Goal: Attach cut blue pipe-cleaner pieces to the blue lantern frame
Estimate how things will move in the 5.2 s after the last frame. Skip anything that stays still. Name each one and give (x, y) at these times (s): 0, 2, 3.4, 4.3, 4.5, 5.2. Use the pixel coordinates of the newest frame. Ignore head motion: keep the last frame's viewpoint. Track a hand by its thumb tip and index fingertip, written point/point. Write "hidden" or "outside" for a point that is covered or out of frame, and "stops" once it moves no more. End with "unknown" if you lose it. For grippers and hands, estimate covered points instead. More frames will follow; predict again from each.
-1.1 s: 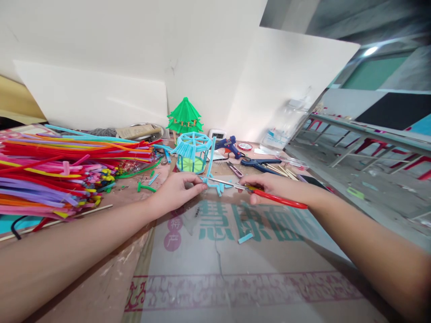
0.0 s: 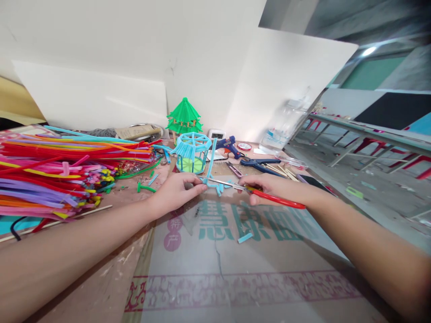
red and yellow handled scissors: (253, 190) hidden (234, 200) stops
long blue pipe-cleaner piece: (211, 160) (208, 171) (208, 171) (208, 171) hidden hidden

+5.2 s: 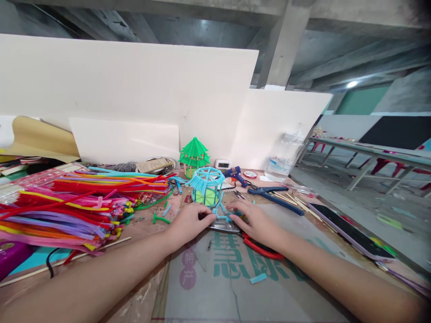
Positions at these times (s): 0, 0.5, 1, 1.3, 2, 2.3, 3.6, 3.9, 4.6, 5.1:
left hand: (216, 215)/(213, 223) (214, 215)/(213, 223) (218, 220)/(219, 225) (220, 220)/(218, 226) (215, 212)/(217, 212) (215, 210)/(214, 217) (214, 211)/(214, 214) (214, 212)/(214, 211) (214, 211)/(213, 214) (214, 212)/(213, 215)
right hand: (232, 216)/(227, 210) (231, 216)/(226, 213) (222, 215)/(219, 215) (221, 217)/(219, 219) (230, 212)/(223, 206) (239, 215)/(234, 212) (243, 218)/(239, 217) (253, 202)/(250, 202) (230, 205)/(222, 203) (225, 204)/(223, 205)

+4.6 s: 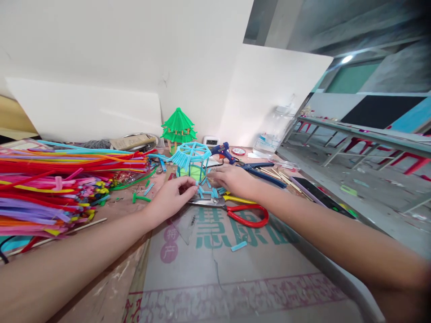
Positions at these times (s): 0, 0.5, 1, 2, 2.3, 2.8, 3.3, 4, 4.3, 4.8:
long blue pipe-cleaner piece: hidden hidden (218, 161) (211, 176) (209, 177) stops
left hand: (198, 187)/(198, 191) (198, 188)/(198, 192) (198, 189)/(199, 192) (201, 192)/(204, 194) (201, 193)/(203, 196) (203, 192)/(202, 198) (203, 196)/(202, 199) stops
right hand: (217, 181)/(209, 180) (212, 180)/(209, 181) (212, 179)/(212, 180) (204, 188)/(200, 191) (202, 190)/(203, 189) (202, 188)/(206, 189) (202, 188)/(205, 191) (201, 191)/(202, 193) stops

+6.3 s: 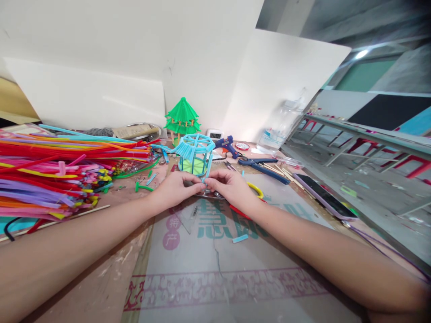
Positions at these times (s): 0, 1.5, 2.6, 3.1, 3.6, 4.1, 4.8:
long blue pipe-cleaner piece: (209, 166) (210, 166) (211, 173) (214, 175) (214, 174) (209, 167) (209, 168)
right hand: (204, 181)/(204, 183) (214, 171)/(212, 166) (216, 159)/(211, 159) (212, 159)/(211, 163) (211, 161)/(210, 164) (204, 163)/(206, 169) (212, 178)/(208, 179)

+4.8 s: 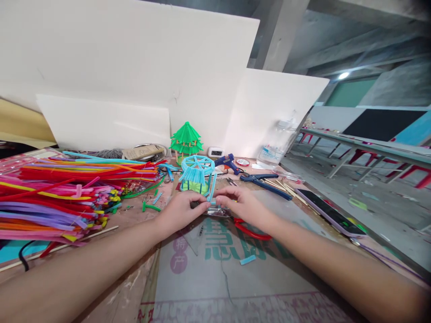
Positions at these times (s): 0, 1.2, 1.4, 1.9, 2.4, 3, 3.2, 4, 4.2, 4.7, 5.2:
right hand: (216, 197)/(212, 198) (209, 200)/(211, 206) (220, 197)/(214, 197) (213, 213)/(212, 194) (204, 214)/(209, 204) (213, 198)/(213, 192) (210, 200)/(209, 204) stops

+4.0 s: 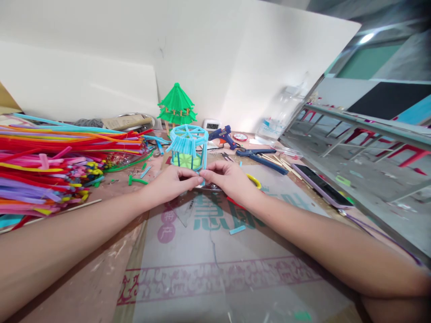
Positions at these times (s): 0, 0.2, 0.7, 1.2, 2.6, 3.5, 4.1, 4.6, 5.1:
red and yellow handled scissors: (232, 197) (232, 197) (232, 197) (232, 197) (268, 168) (248, 183) (247, 183) (244, 184) (231, 190)
right hand: (199, 173)/(202, 177) (199, 174)/(201, 177) (199, 173)/(202, 177) (199, 173)/(201, 177) (265, 181)/(255, 171) (242, 197)/(236, 186) (240, 198)/(236, 189) (244, 199)/(234, 183) (225, 159)/(223, 162)

